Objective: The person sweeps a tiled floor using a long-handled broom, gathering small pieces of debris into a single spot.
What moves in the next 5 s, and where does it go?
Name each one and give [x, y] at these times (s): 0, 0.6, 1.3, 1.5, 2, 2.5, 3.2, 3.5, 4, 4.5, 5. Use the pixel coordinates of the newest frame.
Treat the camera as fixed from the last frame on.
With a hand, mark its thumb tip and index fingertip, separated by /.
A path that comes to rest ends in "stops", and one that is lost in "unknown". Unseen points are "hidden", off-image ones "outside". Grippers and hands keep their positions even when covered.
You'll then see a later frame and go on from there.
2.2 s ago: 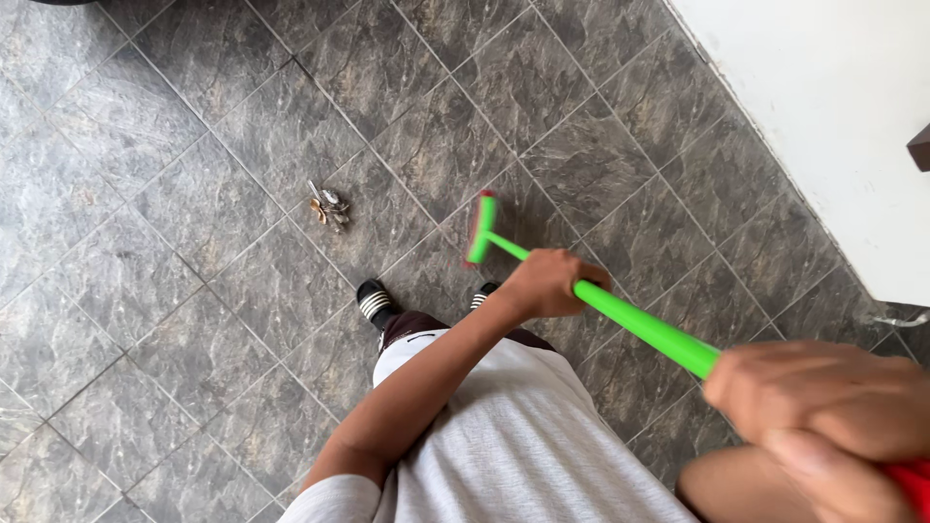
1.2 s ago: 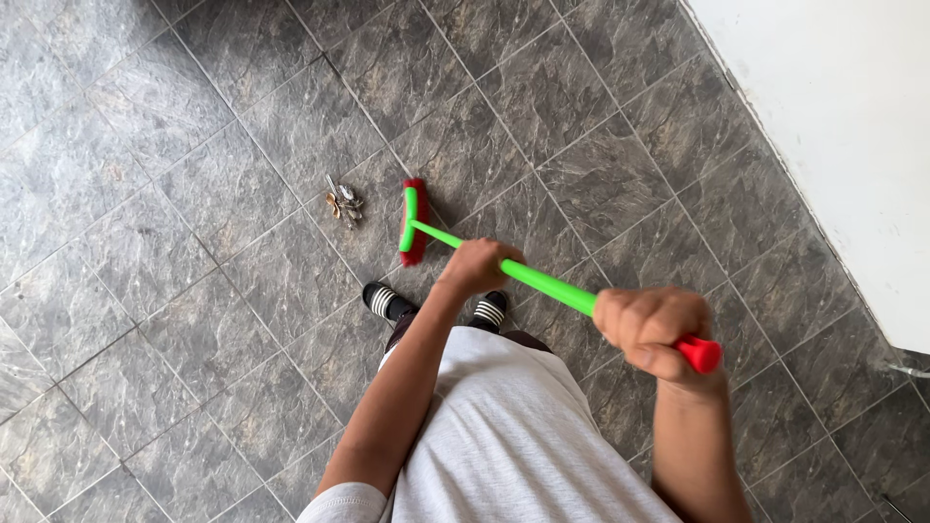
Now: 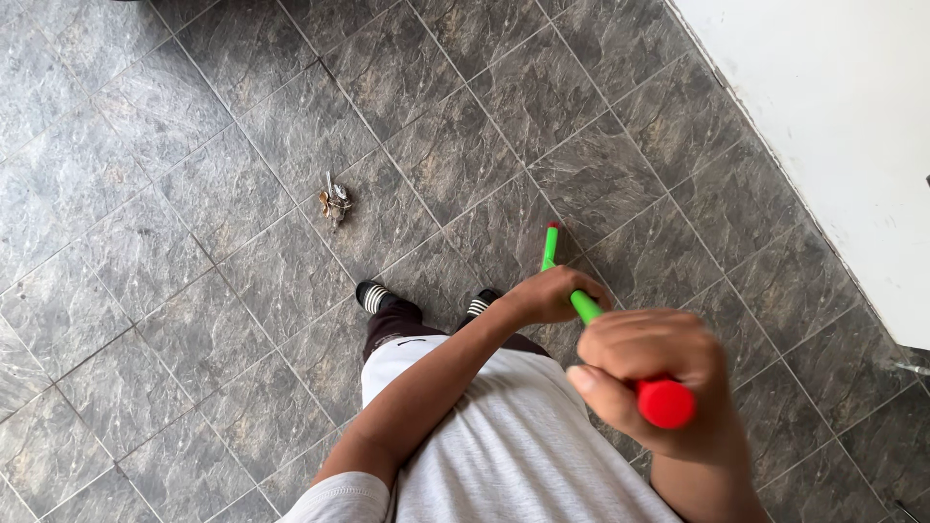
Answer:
green long-handled broom with red bristles: [581, 302] [534, 284] [583, 292] [589, 296] [532, 286] [491, 263] [614, 156] [593, 117] [527, 134] [502, 137] [617, 104]
left hand: [583, 309]/[609, 305] [526, 284]/[543, 280] [576, 290]/[589, 291] [595, 306]/[613, 302] [536, 288]/[545, 280] [499, 257]/[502, 253] [628, 168]/[640, 151] [588, 136]/[601, 117] [524, 145]/[531, 130] [503, 145]/[507, 135] [619, 124]/[628, 106]
right hand: [587, 372]/[631, 392] [625, 383]/[649, 394] [726, 384]/[762, 427] [613, 339]/[637, 373] [605, 406]/[631, 402] [632, 357]/[665, 360] [629, 223]/[680, 213] [682, 135]/[741, 119] [669, 123]/[705, 114] [648, 76]/[705, 64] [814, 18]/[881, 33]

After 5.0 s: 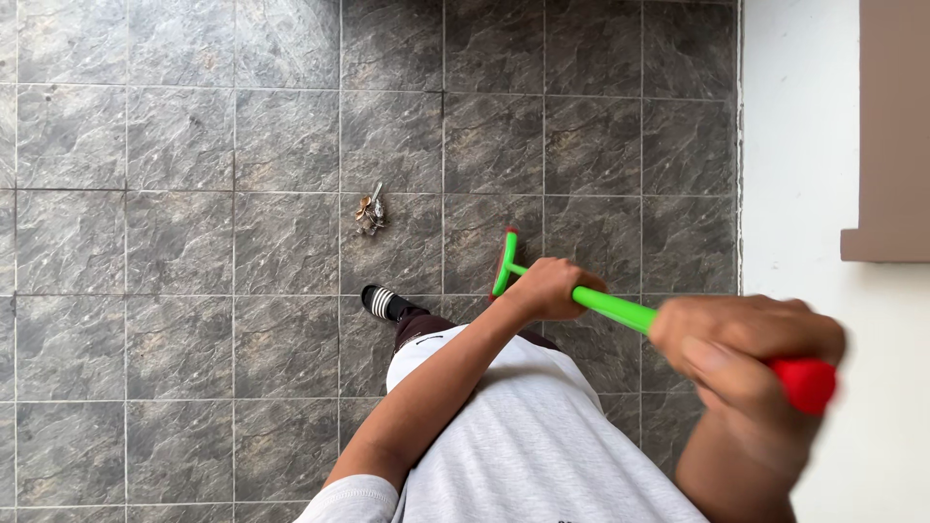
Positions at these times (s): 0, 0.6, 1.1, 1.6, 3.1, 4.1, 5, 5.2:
green long-handled broom with red bristles: [589, 298] [547, 303] [621, 343] [562, 336] [535, 372] [642, 385] [810, 424] [789, 382]
left hand: [589, 304]/[603, 295] [532, 296]/[539, 294] [613, 344]/[636, 337] [553, 325]/[570, 319] [527, 339]/[517, 337] [615, 361]/[609, 357] [788, 418]/[750, 410] [770, 375]/[746, 367]
right hand: [720, 363]/[754, 403] [689, 379]/[722, 421] [612, 418]/[662, 445] [646, 450]/[671, 466] [653, 478]/[677, 514] [775, 516]/outside outside outside

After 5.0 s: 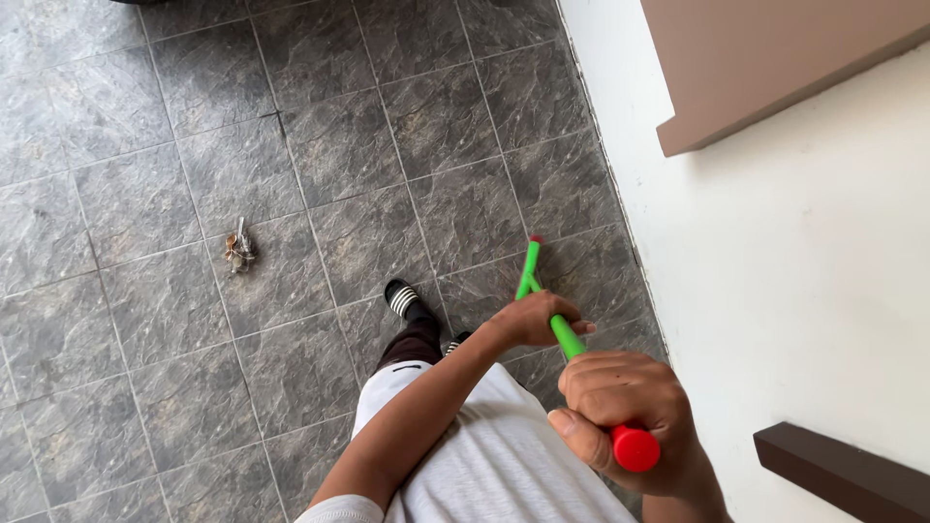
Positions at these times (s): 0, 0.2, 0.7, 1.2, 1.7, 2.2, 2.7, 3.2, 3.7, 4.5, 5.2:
green long-handled broom with red bristles: [562, 330] [536, 297] [428, 235] [329, 213] [427, 200] [599, 205] [480, 217] [487, 200] [630, 201] [484, 217] [529, 189]
left hand: [590, 331]/[565, 334] [561, 296]/[549, 295] [465, 246]/[455, 251] [359, 219]/[356, 226] [454, 205]/[445, 214] [627, 228]/[615, 226] [487, 237]/[490, 231] [504, 230]/[500, 224] [652, 228]/[631, 227] [491, 235]/[486, 231] [549, 205]/[539, 218]
right hand: [560, 416]/[610, 430] [581, 366]/[617, 377] [480, 256]/[506, 271] [355, 204]/[390, 219] [523, 169]/[569, 188] [596, 226]/[631, 224] [590, 205]/[624, 223] [644, 185]/[684, 207] [623, 228]/[675, 232] [586, 204]/[618, 222] [678, 143]/[703, 188]

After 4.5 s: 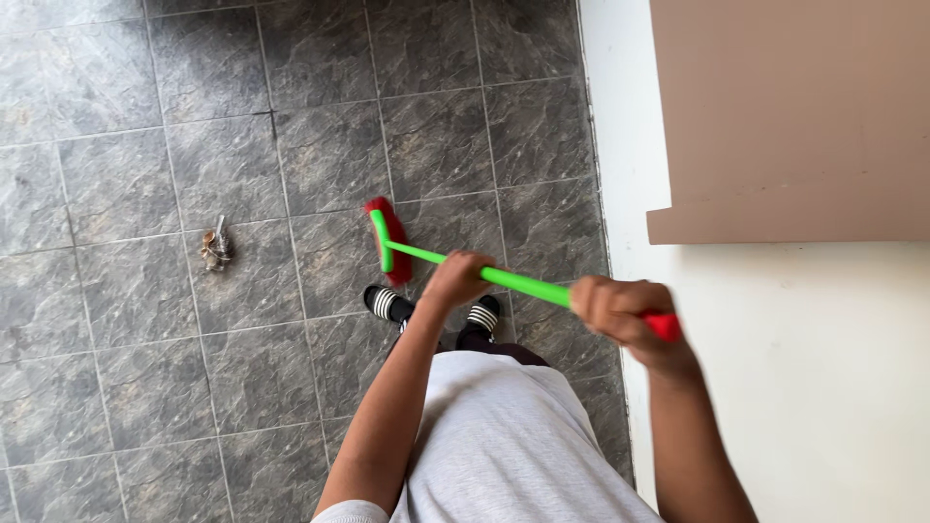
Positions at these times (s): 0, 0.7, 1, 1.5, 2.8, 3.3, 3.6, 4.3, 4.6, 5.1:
green long-handled broom with red bristles: [498, 276] [550, 273] [635, 297] [514, 280] [576, 248] [646, 292] [626, 296] [487, 254] [635, 228] [630, 212]
left hand: [499, 277]/[495, 272] [564, 268]/[551, 276] [655, 296]/[623, 306] [533, 274]/[520, 278] [593, 254]/[580, 261] [651, 302]/[636, 298] [612, 307]/[609, 302] [498, 251]/[479, 261] [639, 236]/[619, 242] [638, 219]/[618, 220]
right hand: [610, 321]/[637, 336] [723, 327]/[739, 372] [673, 404]/[707, 398] [594, 366]/[621, 375] [698, 304]/[743, 339] [665, 367]/[722, 374] [770, 439]/[788, 429] [628, 296]/[657, 321] [789, 307]/[829, 334] [654, 262]/[704, 272]

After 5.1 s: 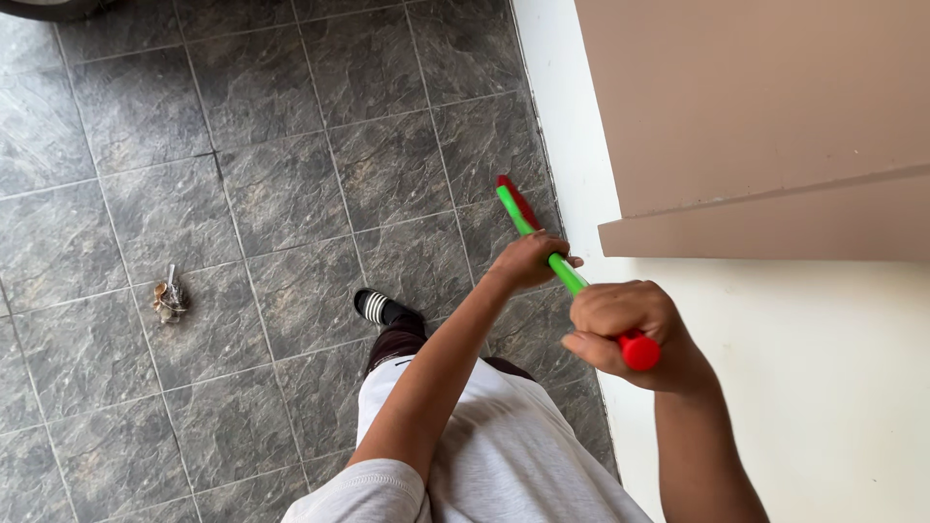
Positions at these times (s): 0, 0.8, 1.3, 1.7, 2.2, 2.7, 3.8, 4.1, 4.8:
green long-handled broom with red bristles: [562, 269] [377, 248] [276, 273] [337, 253] [586, 204] [555, 209] [316, 234] [271, 253] [400, 213]
left hand: [582, 264]/[564, 264] [409, 252]/[409, 241] [301, 265]/[292, 269] [379, 238]/[370, 255] [602, 203]/[592, 204] [561, 203]/[553, 201] [350, 234]/[345, 230] [302, 253]/[298, 250] [438, 218]/[429, 221]
right hand: [571, 341]/[621, 349] [428, 253]/[469, 261] [316, 262]/[321, 282] [406, 251]/[457, 263] [628, 247]/[664, 262] [609, 276]/[651, 273] [339, 240]/[384, 246] [283, 249]/[318, 257] [526, 200]/[557, 230]

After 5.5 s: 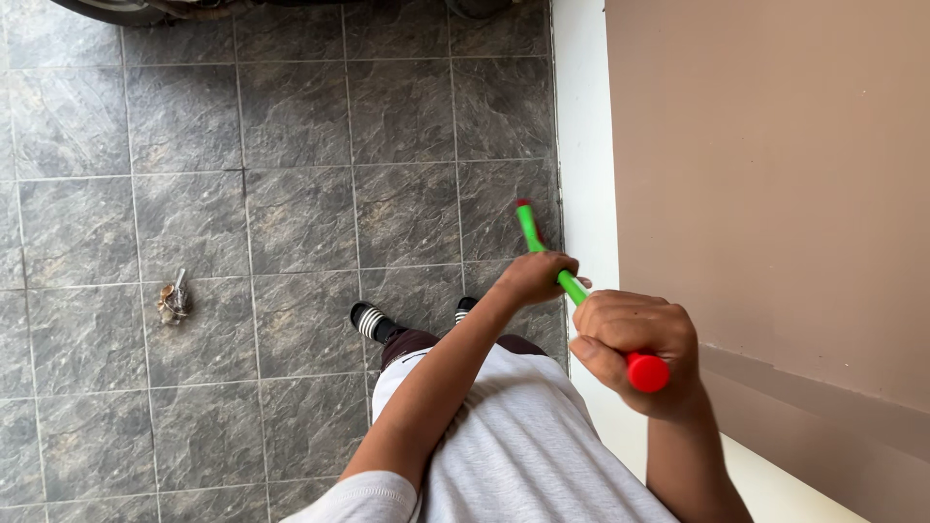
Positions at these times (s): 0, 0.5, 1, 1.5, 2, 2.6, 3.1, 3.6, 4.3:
green long-handled broom with red bristles: [571, 285] [510, 275] [381, 255] [319, 260] [403, 273] [491, 251] [390, 272] [272, 285] [435, 282]
left hand: [586, 286]/[569, 283] [520, 284]/[518, 274] [412, 267]/[409, 255] [349, 267]/[344, 264] [442, 260]/[429, 272] [518, 253]/[522, 246] [426, 276]/[420, 268] [303, 284]/[298, 277] [476, 262]/[466, 269]
right hand: [579, 336]/[613, 357] [593, 336]/[622, 348] [416, 251]/[453, 278] [336, 248]/[368, 270] [451, 292]/[490, 328] [424, 310]/[472, 323] [400, 334]/[443, 341] [283, 303]/[308, 317] [472, 369]/[513, 369]

